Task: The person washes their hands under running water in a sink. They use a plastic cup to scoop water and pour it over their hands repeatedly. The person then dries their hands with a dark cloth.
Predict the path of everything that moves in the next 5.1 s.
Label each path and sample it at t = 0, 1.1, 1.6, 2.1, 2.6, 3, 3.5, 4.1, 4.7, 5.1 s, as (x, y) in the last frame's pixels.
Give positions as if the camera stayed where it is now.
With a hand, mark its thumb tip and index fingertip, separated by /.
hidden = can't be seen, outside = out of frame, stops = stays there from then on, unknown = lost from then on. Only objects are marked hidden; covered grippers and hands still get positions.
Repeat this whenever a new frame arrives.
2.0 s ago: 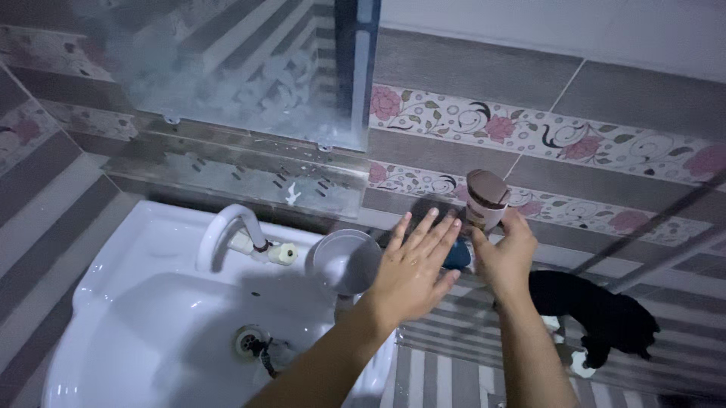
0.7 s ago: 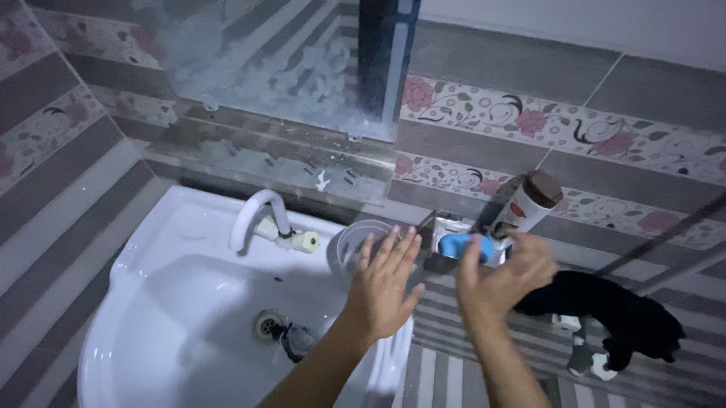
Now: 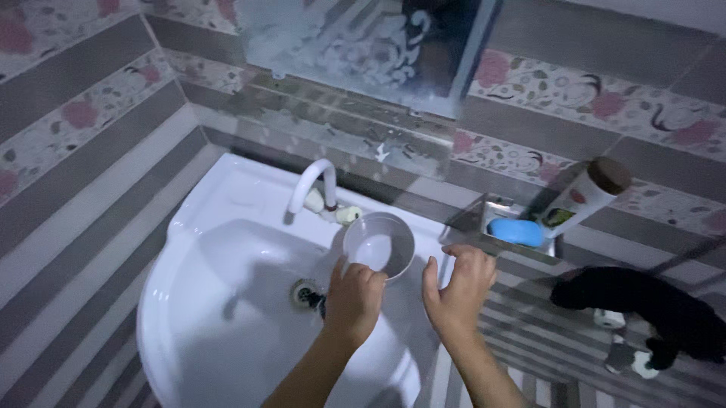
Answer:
translucent grey plastic mug: (378, 246) (294, 269) (286, 281) (286, 282) (284, 279) (294, 267) (290, 273) stops
small black and white cloth: (321, 305) (321, 305) (321, 305) (321, 305) (321, 305) (321, 305) (328, 309) (353, 304) (339, 292) (358, 293)
left hand: (380, 284)/(382, 281) (307, 302)/(302, 292) (304, 287)/(288, 257) (302, 287)/(283, 257) (306, 297)/(260, 268) (304, 304)/(268, 268) (288, 311)/(265, 266) (285, 318)/(272, 280) (296, 306)/(283, 268) (283, 309)/(278, 260)
right hand: (431, 262)/(448, 250) (357, 243)/(359, 216) (343, 211)/(357, 210) (349, 216)/(343, 206) (349, 216)/(357, 204) (350, 247)/(345, 211) (326, 327)/(324, 297) (366, 328)/(364, 317) (347, 315)/(350, 301) (323, 301)/(334, 274)

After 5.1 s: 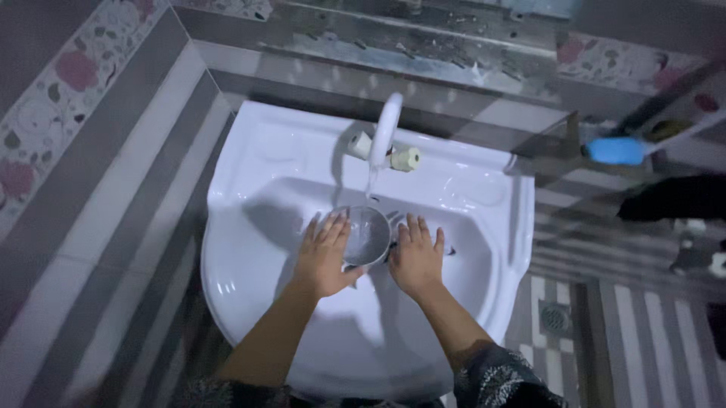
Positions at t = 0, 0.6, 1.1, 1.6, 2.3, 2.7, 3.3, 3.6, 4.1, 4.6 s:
translucent grey plastic mug: (362, 235) (346, 242) (346, 243) (350, 243) (346, 239) (347, 239) (343, 239) (340, 234) (337, 236) (347, 240)
small black and white cloth: (431, 243) (404, 246) stops
left hand: (363, 271)/(346, 220) (334, 271)/(337, 222) (332, 273)/(334, 223) (318, 271)/(333, 226) (322, 269)/(333, 222) (311, 270)/(335, 224) (310, 269)/(331, 223) (305, 267)/(329, 219) (311, 269)/(333, 221) (311, 265)/(336, 228)
right hand: (397, 256)/(403, 226) (354, 270)/(381, 243) (356, 274)/(382, 250) (363, 271)/(392, 248) (353, 266)/(388, 246) (354, 265)/(384, 238) (347, 264)/(375, 233) (327, 239)/(346, 212) (335, 257)/(358, 222) (344, 263)/(379, 240)

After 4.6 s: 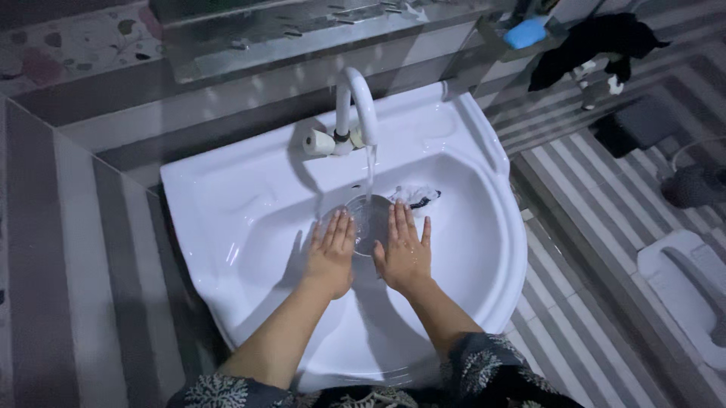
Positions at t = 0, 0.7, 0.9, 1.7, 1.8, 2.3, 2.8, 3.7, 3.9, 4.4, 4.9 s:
left hand: (346, 268)/(347, 220) (343, 257)/(347, 217) (343, 255)/(348, 217) (337, 255)/(348, 216) (334, 257)/(348, 216) (336, 257)/(347, 217) (337, 257)/(348, 215) (343, 266)/(349, 217) (368, 253)/(344, 201) (341, 202)/(323, 157) (337, 202)/(323, 156)
right hand: (378, 246)/(395, 207) (378, 245)/(394, 206) (378, 246)/(393, 207) (377, 245)/(393, 205) (376, 244)/(394, 204) (375, 246)/(394, 205) (376, 245)/(393, 206) (378, 242)/(394, 203) (389, 220)/(391, 193) (383, 152)/(374, 124) (364, 138)/(366, 119)

